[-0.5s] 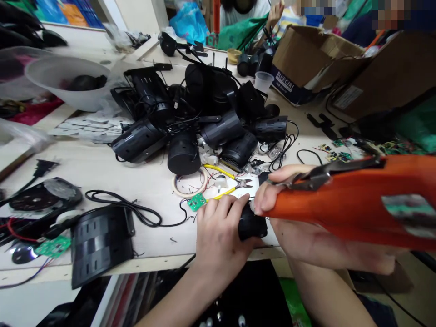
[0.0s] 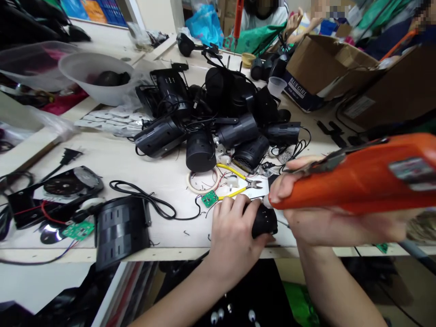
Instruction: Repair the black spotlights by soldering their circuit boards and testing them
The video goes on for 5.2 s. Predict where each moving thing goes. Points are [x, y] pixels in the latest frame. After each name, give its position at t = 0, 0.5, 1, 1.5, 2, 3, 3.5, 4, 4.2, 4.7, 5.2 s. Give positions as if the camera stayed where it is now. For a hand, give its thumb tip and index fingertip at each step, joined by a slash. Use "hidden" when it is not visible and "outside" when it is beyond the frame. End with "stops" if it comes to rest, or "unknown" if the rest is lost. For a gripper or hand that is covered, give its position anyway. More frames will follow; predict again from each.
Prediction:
orange electric screwdriver: hidden hidden hidden hidden hidden [427, 147] [414, 152] stops
black spotlight: [262, 219] [243, 228] [235, 228] [247, 223] [245, 221] [247, 217] [246, 216] stops
left hand: [268, 231]/[261, 203] [243, 245]/[232, 206] [244, 239]/[236, 211] [245, 246]/[236, 211] [244, 242]/[237, 214] [235, 239]/[231, 210] unknown

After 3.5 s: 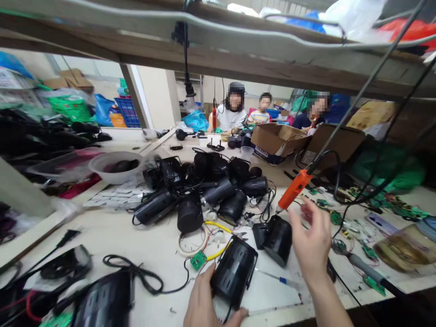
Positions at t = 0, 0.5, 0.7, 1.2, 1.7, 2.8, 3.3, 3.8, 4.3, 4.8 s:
black spotlight half cover: hidden hidden hidden hidden [236, 262] [263, 208] stops
right hand: [285, 211]/[293, 201] [225, 292]/[239, 241] [225, 294]/[239, 243] [229, 292]/[239, 242] [229, 292]/[239, 246] [256, 267]/[249, 265] [236, 278]/[235, 291] [235, 284]/[235, 296] [235, 280]/[234, 285] [249, 287]/[242, 279]

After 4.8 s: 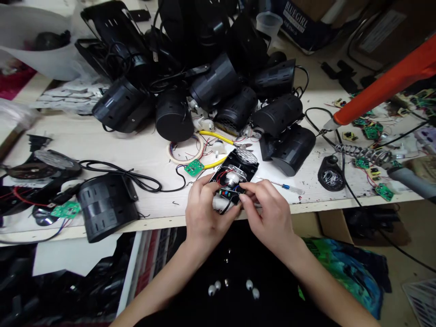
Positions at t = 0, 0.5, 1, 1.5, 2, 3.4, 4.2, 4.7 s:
black spotlight: [234, 177] [232, 175] [234, 174] [234, 173] [234, 172] [240, 171] [238, 168] [234, 167]
left hand: [236, 198]/[223, 187] [232, 197]/[216, 184] [220, 196]/[221, 191] [223, 195]/[222, 187] [230, 197]/[220, 178] [238, 181]/[227, 162] [234, 185]/[233, 186] [233, 189]/[232, 187]
right hand: [246, 195]/[239, 188] [232, 188]/[229, 193] [228, 206]/[221, 201] [229, 203]/[221, 200] [238, 194]/[226, 190] [302, 165]/[321, 139] [245, 176]/[244, 184] [247, 185]/[239, 179]

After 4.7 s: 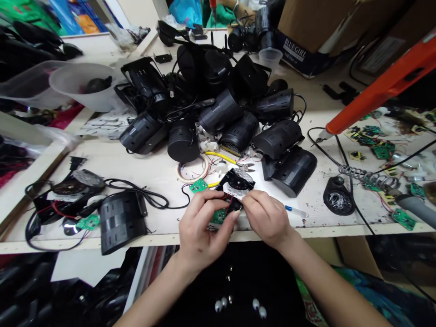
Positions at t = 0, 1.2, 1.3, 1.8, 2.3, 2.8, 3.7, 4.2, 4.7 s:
black spotlight: [234, 189] [234, 193] [232, 195] [230, 193] [230, 196] [227, 197] [228, 193] stops
small green circuit board with wires: [219, 216] [222, 222] [219, 227] [214, 227] [210, 228] [206, 228] [198, 229] hidden hidden
grey and black soldering iron: [418, 208] [418, 208] [418, 208] [418, 208] [418, 208] [418, 208] outside outside outside
left hand: [232, 211]/[230, 209] [220, 208]/[220, 211] [220, 207]/[218, 212] [221, 211]/[219, 215] [223, 215]/[224, 221] [215, 215]/[213, 220] [216, 216]/[213, 217] [216, 210]/[210, 213] [211, 211]/[210, 218]
right hand: [246, 206]/[239, 201] [244, 207]/[236, 207] [245, 204]/[237, 206] [242, 205]/[231, 204] [242, 211]/[238, 211] [235, 211]/[235, 216] outside [430, 204]/[432, 197] unknown

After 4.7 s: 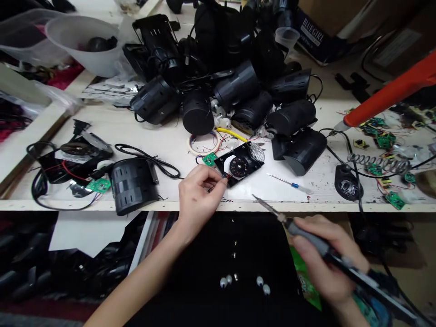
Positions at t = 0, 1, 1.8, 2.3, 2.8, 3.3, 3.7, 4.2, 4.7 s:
grey and black soldering iron: outside [312, 246] [288, 230] [285, 230] [281, 228] [278, 229] [281, 231] [279, 228] [301, 239]
left hand: [225, 178]/[224, 185] [225, 170]/[223, 171] [231, 177]/[225, 172] [232, 177]/[225, 173] [232, 177]/[225, 173] [231, 178]/[226, 173] [229, 179]/[227, 173] [229, 180]/[227, 173] [226, 189]/[218, 178]

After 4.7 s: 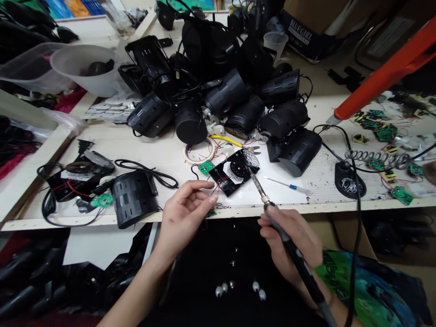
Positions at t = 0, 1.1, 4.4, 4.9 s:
small green circuit board with wires: [211, 212] [213, 217] hidden [215, 199]
grey and black soldering iron: [290, 247] [258, 213] [392, 246] [368, 243]
left hand: [220, 197]/[214, 186] [226, 201]/[223, 185] unknown
right hand: [266, 228]/[271, 210] [229, 195]/[230, 180] [362, 204]/[362, 199] unknown

